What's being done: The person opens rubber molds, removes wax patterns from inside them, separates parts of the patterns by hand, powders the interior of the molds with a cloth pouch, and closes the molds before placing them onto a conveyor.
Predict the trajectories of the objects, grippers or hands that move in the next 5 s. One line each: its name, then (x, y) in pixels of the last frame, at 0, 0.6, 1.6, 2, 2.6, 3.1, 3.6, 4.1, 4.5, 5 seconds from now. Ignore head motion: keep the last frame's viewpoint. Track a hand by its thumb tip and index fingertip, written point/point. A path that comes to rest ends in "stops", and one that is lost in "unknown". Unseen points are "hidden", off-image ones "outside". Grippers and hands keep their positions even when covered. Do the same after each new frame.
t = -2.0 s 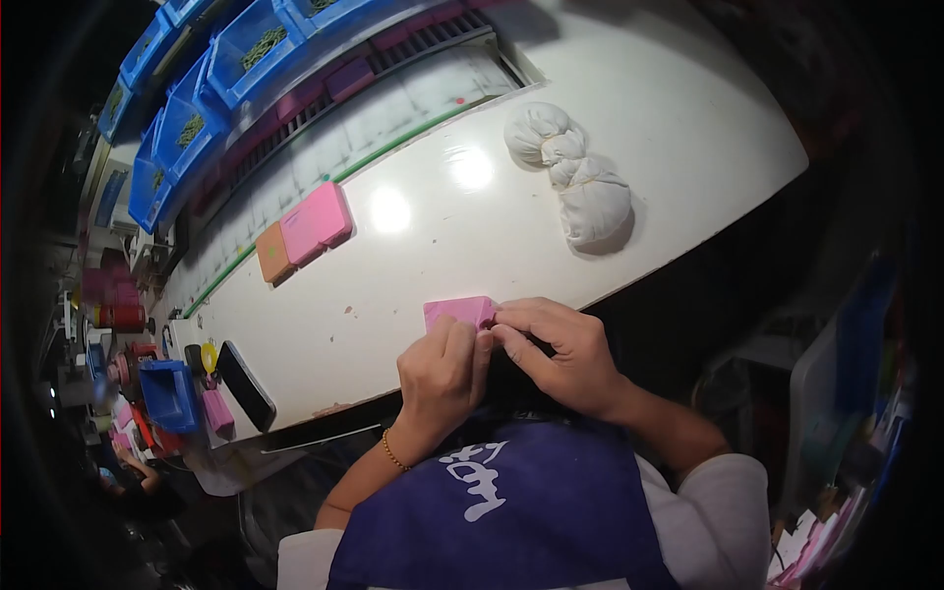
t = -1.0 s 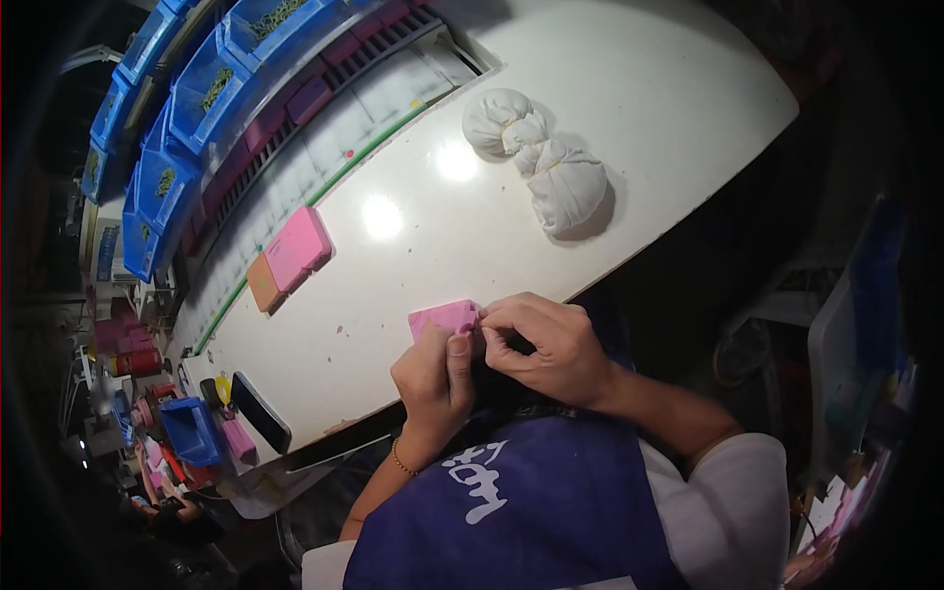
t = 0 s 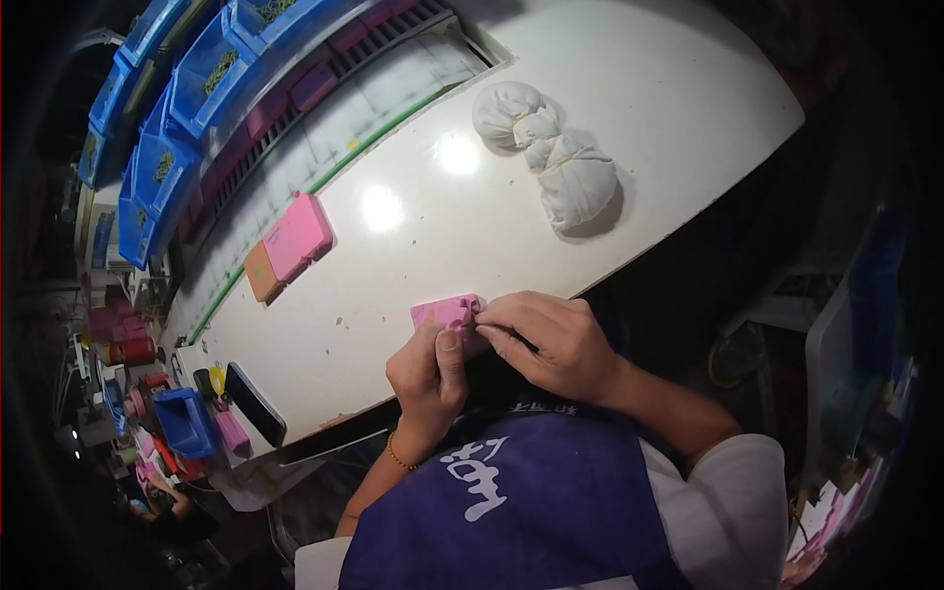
pink rubber mold half with green cavity: (441, 316) (438, 319) (439, 320) (439, 320) (439, 320) (438, 321) (438, 321) (412, 339) (390, 386) (347, 352)
pink rubber mold half with notched end: hidden (460, 337) (461, 336) (463, 337) (464, 336) (465, 337) (463, 333) (443, 326) (376, 353) (316, 389)
green wax ring pattern: (472, 319) (471, 322) (476, 322) (477, 322) (478, 322) (479, 321) (488, 315) (491, 229) stops
left hand: (448, 328)/(451, 337) (439, 330)/(443, 350) (433, 325)/(438, 355) (429, 324)/(436, 356) (428, 325)/(436, 358) (426, 328)/(438, 353) (423, 328)/(432, 360) (402, 336)/(405, 361) (334, 405)/(383, 343) (298, 338)/(380, 329)
right hand: (492, 331)/(492, 320) (492, 328)/(492, 318) (496, 328)/(496, 318) (499, 328)/(497, 317) (500, 327)/(497, 317) (501, 327)/(499, 316) (511, 317)/(511, 304) (510, 296)/(507, 257) (418, 384)/(409, 348) (487, 159)/(494, 130)

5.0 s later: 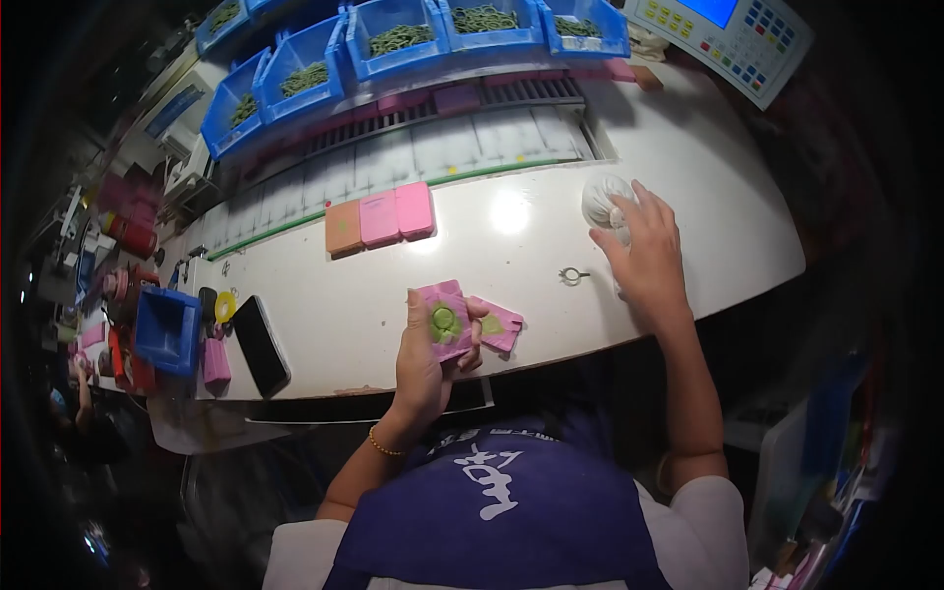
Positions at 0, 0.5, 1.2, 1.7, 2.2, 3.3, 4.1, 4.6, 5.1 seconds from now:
pink rubber mold half with green cavity: (444, 320) (496, 339) (504, 325) (504, 338) (479, 291) (391, 304) (420, 311) (437, 318) (438, 314)
pink rubber mold half with notched end: (497, 326) (497, 326) (497, 326) (497, 326) (497, 326) (497, 326) (478, 329) (457, 327) (457, 329)
white knotted cloth powder pouch: (609, 214) (609, 214) (609, 214) (609, 214) (569, 255) (513, 312) (662, 248) stops
left hand: (406, 289)/(478, 313) (516, 371)/(514, 341) (516, 348)/(513, 322) (520, 372)/(501, 353) (500, 328)/(480, 316) (375, 304)/(389, 290) (372, 303)/(413, 288) (448, 343)/(433, 303) (411, 332)/(435, 299)
right hand: (605, 222)/(619, 206) (496, 295)/(500, 325) (531, 289)/(522, 262) (548, 238)/(546, 229) (602, 311)/(578, 272) (556, 333)/(527, 305) (494, 348)/(481, 319) (465, 324)/(464, 288) (478, 315)/(466, 284)

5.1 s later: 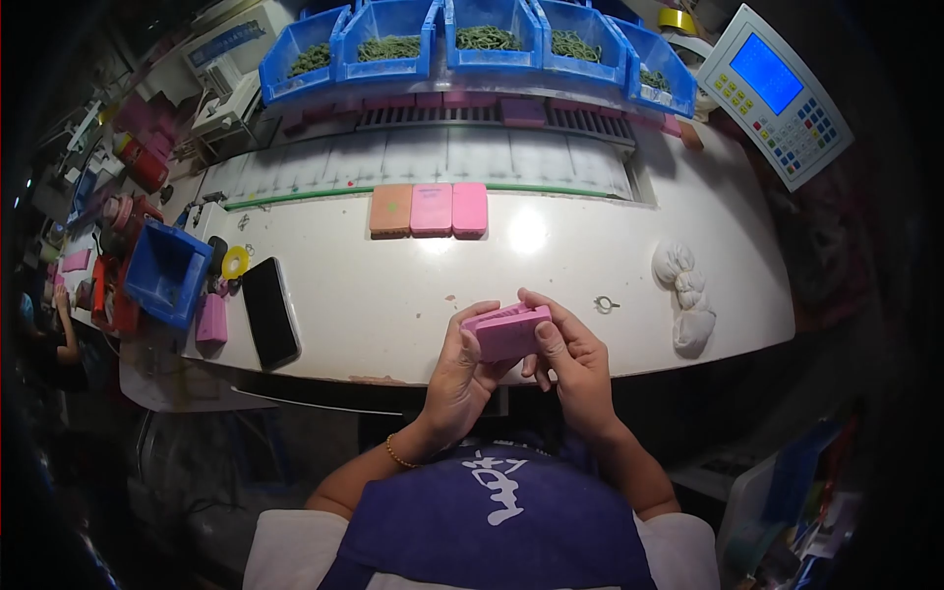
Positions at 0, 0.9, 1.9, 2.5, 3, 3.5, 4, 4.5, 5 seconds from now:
pink rubber mold half with green cavity: (497, 317) (503, 329) (529, 361) (525, 364) (439, 324) (391, 300) (371, 134) (342, 146) (342, 146)
pink rubber mold half with notched end: (512, 335) (508, 342) (534, 367) (527, 370) (443, 332) (395, 306) (371, 139) (339, 154) (339, 154)
green wax ring pattern: (605, 304) (605, 304) (605, 304) (605, 304) (605, 304) (605, 304) (605, 304) (605, 304) (616, 284)
left hand: (472, 330)/(490, 303) (505, 353)/(501, 319) (514, 382)/(519, 354) (501, 376)/(517, 353) (439, 339)/(437, 313) (402, 315)/(376, 297) (372, 144)/(351, 139) (505, 229)/(497, 224) (524, 221)/(518, 219)
right hand: (541, 325)/(526, 293) (531, 346)/(527, 314) (532, 379)/(530, 347) (521, 365)/(511, 352) (553, 339)/(548, 334) (547, 353)/(542, 346) (547, 354)/(544, 345) (639, 317)/(646, 304) (624, 302)/(631, 298)

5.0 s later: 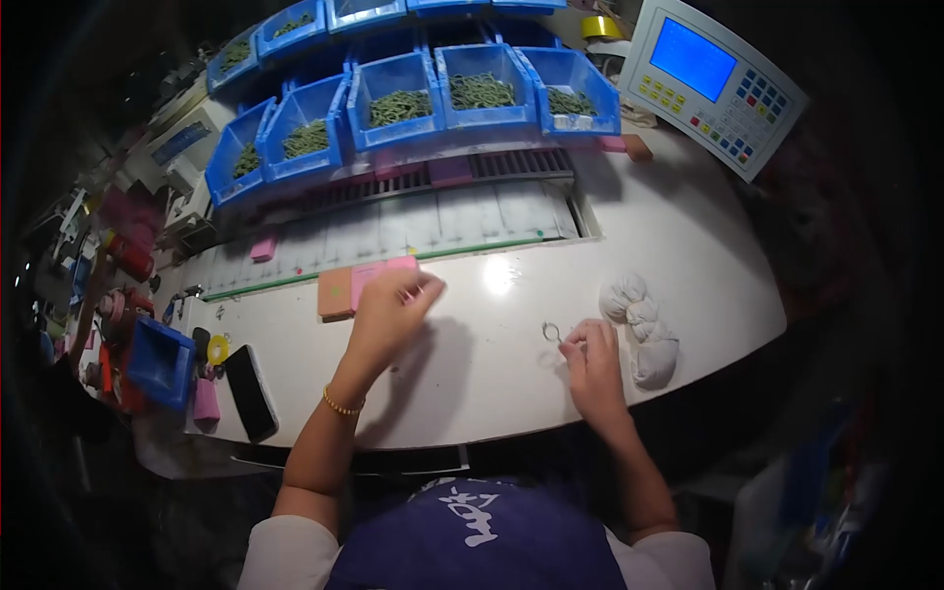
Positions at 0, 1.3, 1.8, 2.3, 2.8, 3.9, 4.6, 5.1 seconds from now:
green wax ring pattern: (552, 333) (495, 350) (480, 354) hidden hidden hidden hidden hidden
pink rubber mold with orange cavity: hidden (447, 173) (447, 173) (447, 173) (447, 173) (441, 287) (446, 401) (454, 403)
left hand: (439, 294)/(437, 291) (471, 374)/(494, 373) (467, 372)/(473, 371) (418, 343)/(426, 346) (413, 355)/(421, 359) (383, 469)/(382, 461) (469, 431)/(454, 374) (472, 420)/(452, 378)
right hand: (563, 350)/(570, 345) (502, 359)/(486, 357) (478, 371)/(478, 365) (415, 91)/(414, 88) (394, 48)/(397, 39) (439, 321)/(459, 258) (466, 427)/(460, 367) (466, 398)/(456, 364)

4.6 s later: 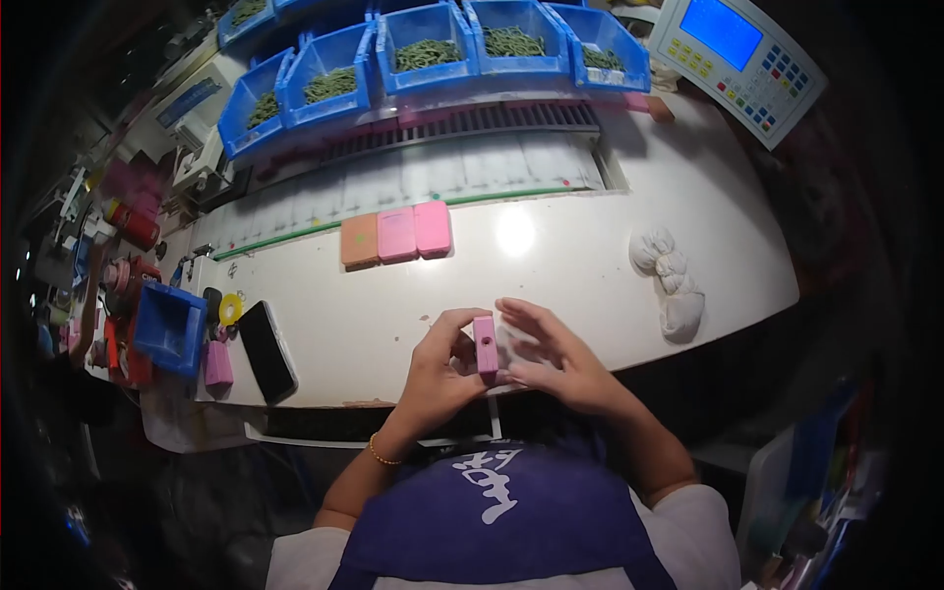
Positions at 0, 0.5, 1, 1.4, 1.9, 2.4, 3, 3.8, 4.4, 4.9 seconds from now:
pink rubber mold with orange cavity: (485, 347) (493, 349) (483, 337) (460, 332) (472, 329) (451, 332) (473, 329) (476, 322) (463, 331) (451, 331)
small green wax pattern with stem: hidden hidden (478, 346) (442, 330) (447, 325) (452, 320) (482, 305) (486, 305) (487, 297) (503, 277)
left hand: (508, 379)/(492, 320) (509, 368)/(490, 322) (504, 364)/(470, 319) (449, 353)/(425, 314) (492, 354)/(463, 305) (463, 347)/(431, 310) (464, 341)/(463, 302) (470, 338)/(470, 303) (439, 342)/(434, 306) (435, 343)/(432, 308)
right hand: (509, 373)/(500, 311) (506, 344)/(491, 310) (516, 324)/(499, 316) (512, 320)/(508, 299) (496, 335)/(486, 314) (485, 344)/(480, 315) (492, 340)/(486, 314) (492, 331)/(492, 321) (500, 316)/(500, 308) (477, 331)/(473, 310)

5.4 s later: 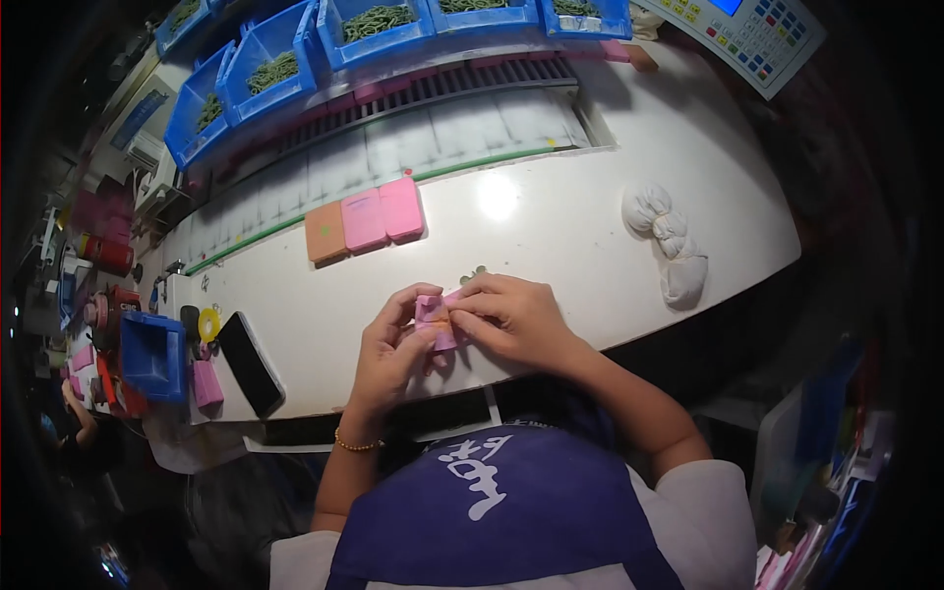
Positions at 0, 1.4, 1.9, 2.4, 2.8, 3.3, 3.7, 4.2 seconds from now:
white knotted cloth powder pouch: (668, 242) (668, 242) (668, 242) (668, 242) (668, 242) (638, 220) (513, 340) (487, 287)
pink rubber mold with orange cavity: (438, 319) (409, 287) (372, 319) (399, 336) (388, 349) (378, 330) (397, 317) (395, 319)
small green wax pattern with stem: (474, 276) (474, 276) (439, 342) hidden hidden hidden hidden hidden
left hand: (434, 329)/(437, 290) (397, 316)/(426, 278) (381, 357)/(353, 287) (401, 369)/(373, 306) (387, 376)/(377, 304) (319, 311)/(383, 293) (338, 298)/(395, 282) (344, 300)/(400, 288)
right hand: (464, 318)/(456, 308) (491, 293)/(483, 264) (453, 338)/(444, 299) (447, 370)/(444, 328) (435, 357)/(425, 318) (649, 230)/(635, 184) (560, 296)/(538, 266) (495, 353)/(464, 328)

